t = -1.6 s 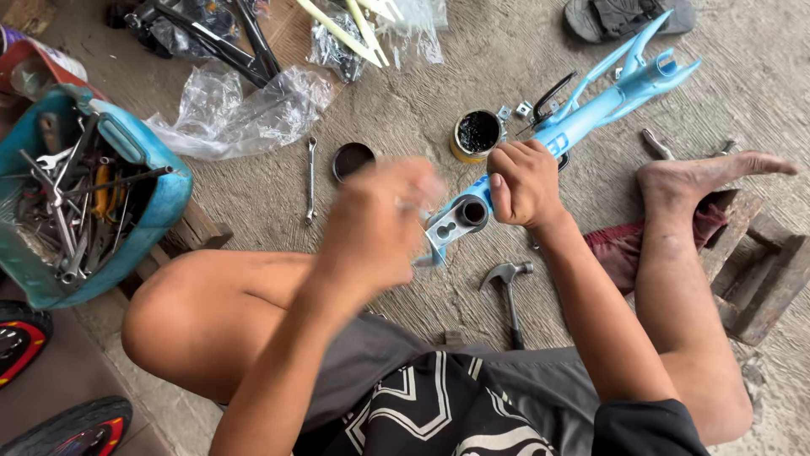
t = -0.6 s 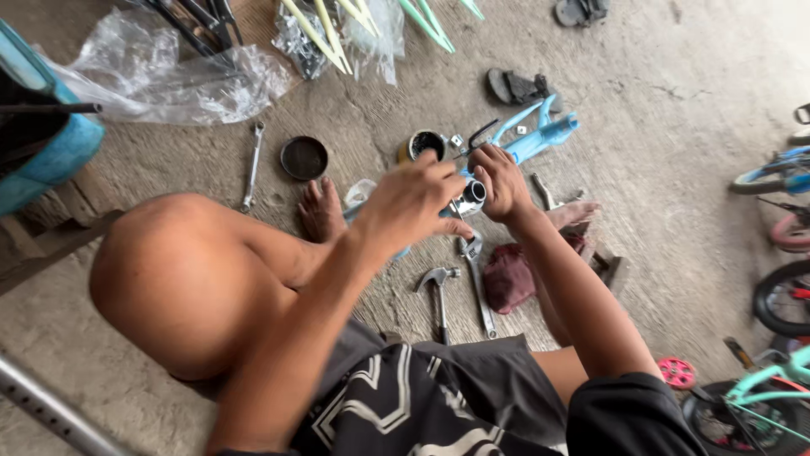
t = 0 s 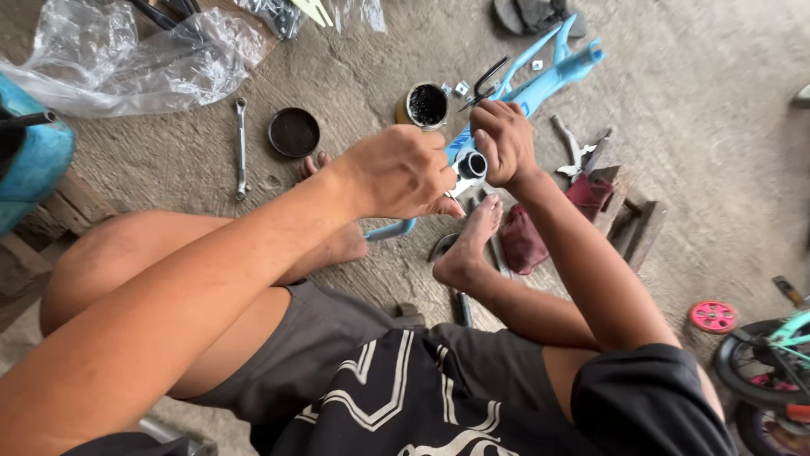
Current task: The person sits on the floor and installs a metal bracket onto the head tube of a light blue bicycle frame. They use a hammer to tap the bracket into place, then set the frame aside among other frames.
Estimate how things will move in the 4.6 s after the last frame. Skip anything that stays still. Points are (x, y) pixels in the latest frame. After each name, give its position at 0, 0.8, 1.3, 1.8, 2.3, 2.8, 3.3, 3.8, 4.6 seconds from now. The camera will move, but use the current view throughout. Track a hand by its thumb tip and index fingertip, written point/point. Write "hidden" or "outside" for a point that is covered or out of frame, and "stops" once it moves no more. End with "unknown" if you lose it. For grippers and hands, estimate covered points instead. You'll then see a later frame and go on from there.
light blue bicycle frame: (521, 104) (517, 105) (517, 101) (499, 117) (499, 104) (493, 67) outside outside outside
left hand: (459, 219)/(420, 185) (419, 176)/(402, 120) (441, 199)/(382, 146) (425, 183)/(382, 130) (404, 169)/(355, 104) (242, 49)/outside (252, 127)/(229, 102) (237, 152)/(224, 139) (208, 108)/(201, 119)
right hand: (467, 135)/(476, 131) (471, 132)/(475, 129) (465, 116)/(467, 121) (527, 114)/(507, 77) (505, 114)/(505, 95) (523, 101)/(535, 90) (547, 35)/(550, 26) outside outside

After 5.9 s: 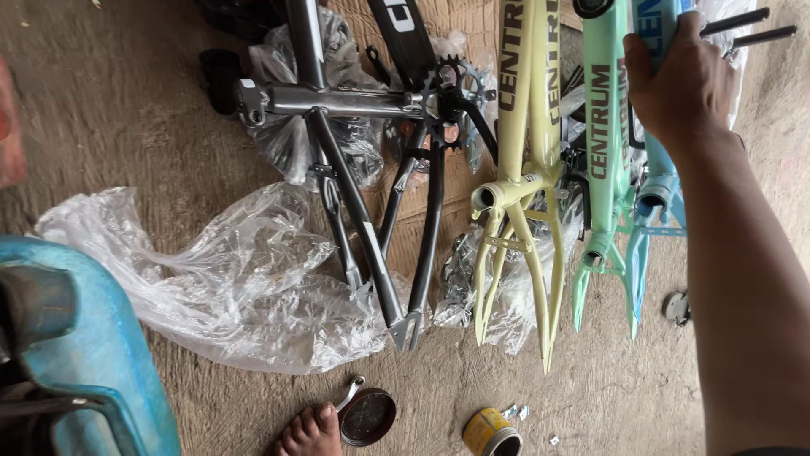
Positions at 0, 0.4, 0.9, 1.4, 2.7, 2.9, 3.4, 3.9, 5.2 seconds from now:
light blue bicycle frame: (658, 114) (654, 125) (676, 92) (676, 92) (676, 92) (676, 92) (676, 92) (676, 92) (603, 154)
left hand: (329, 365)/(304, 373) (333, 367)/(316, 376) (336, 367)/(321, 367) (347, 373)/(317, 373) outside outside outside outside (614, 178)/(572, 200)
right hand: (622, 33)/(662, 27) (622, 58)/(665, 16) (611, 274)/(653, 230) (561, 405)/(573, 376) outside outside outside outside (726, 18)/(714, 36)

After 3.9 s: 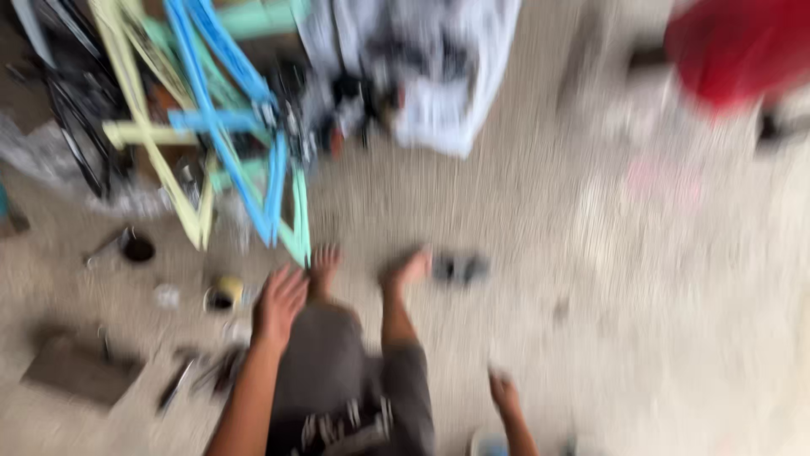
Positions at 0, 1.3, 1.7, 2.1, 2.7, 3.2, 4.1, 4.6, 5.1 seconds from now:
light blue bicycle frame: (221, 89) (232, 127) (236, 127) (245, 108) (243, 77) (238, 61) (240, 83) (253, 95) (240, 83)
plastic-wrapped bicycle saddle with black seat post: hidden (390, 42) (395, 53) (397, 29) (434, 119) (449, 208) (443, 222) (447, 227) (436, 222)
left hand: (274, 263)/(297, 254) (239, 145)/(209, 154) (239, 152)/(229, 156) (260, 140)/(255, 153) (264, 98)/(257, 110) (257, 89)/(257, 102) (280, 147)/(250, 145) (277, 164)/(247, 158) (278, 156)/(246, 152)
right hand: (477, 338)/(483, 343) (391, 39)/(408, 50) (409, 44)/(409, 54) (439, 1)/(428, 12) (434, 47)/(423, 78) (417, 162)/(433, 188) (419, 197)/(433, 200) (422, 204)/(434, 209) (417, 208)/(431, 203)

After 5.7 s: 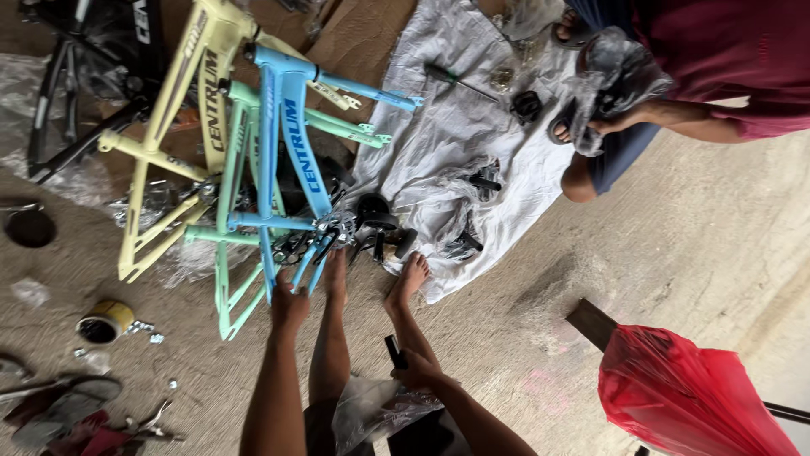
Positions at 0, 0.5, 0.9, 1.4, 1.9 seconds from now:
plastic-wrapped bicycle saddle with black seat post: (390, 403) (402, 381) (428, 371) (423, 368) (424, 267)
left hand: (312, 270)/(280, 246) (334, 269)/(309, 249) (329, 267)/(307, 243) (341, 261)/(321, 238) (396, 265)/(393, 250)
right hand: (380, 372)/(385, 355) (400, 343)/(407, 324) (417, 332)/(424, 325) (419, 331)/(427, 318) (427, 269)/(433, 244)

